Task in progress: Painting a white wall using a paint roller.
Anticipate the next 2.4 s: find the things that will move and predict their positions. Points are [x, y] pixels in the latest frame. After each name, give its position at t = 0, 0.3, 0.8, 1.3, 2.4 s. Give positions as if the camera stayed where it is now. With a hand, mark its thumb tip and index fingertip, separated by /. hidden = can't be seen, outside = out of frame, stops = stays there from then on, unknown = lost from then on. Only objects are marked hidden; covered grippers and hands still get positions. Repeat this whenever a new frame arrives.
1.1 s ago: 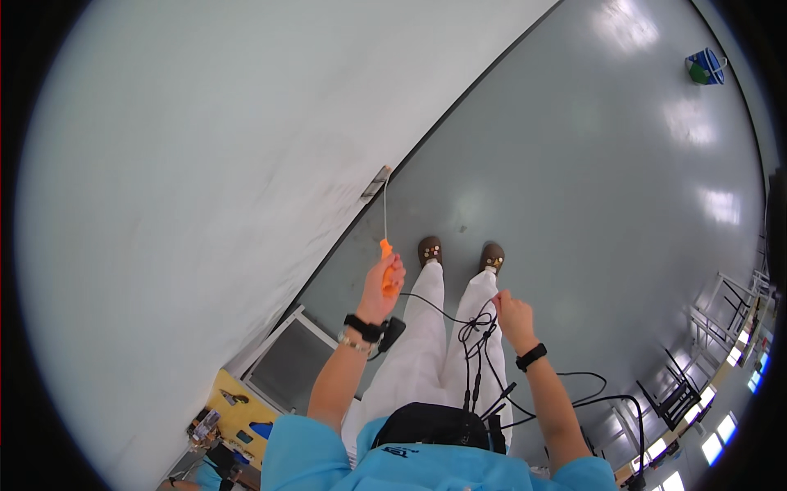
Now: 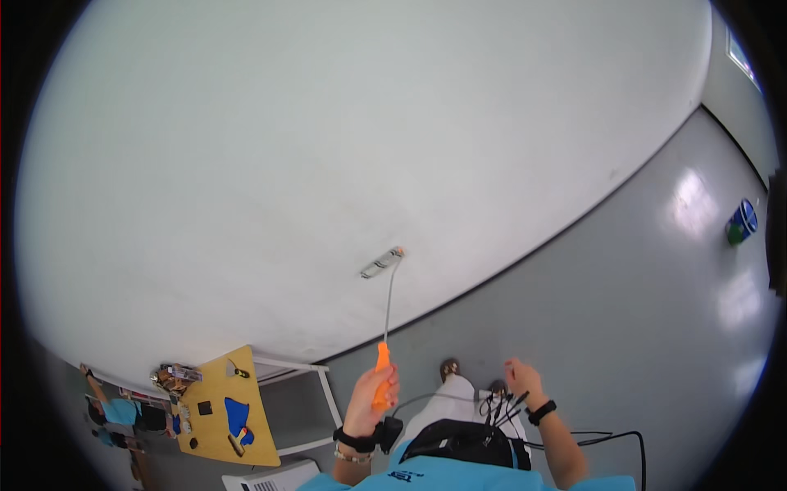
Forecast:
paint roller with orange handle: [389, 313] [374, 308] [357, 305] [363, 281] [360, 111]
left hand: [387, 363]/[394, 364] [379, 383]/[389, 382] [377, 402]/[388, 396] [404, 409]/[409, 400] [431, 297]/[437, 284]
right hand: [507, 365]/[507, 360] [459, 339]/[458, 340] [450, 314]/[448, 318] [381, 372]/[366, 377] [432, 309]/[436, 261]

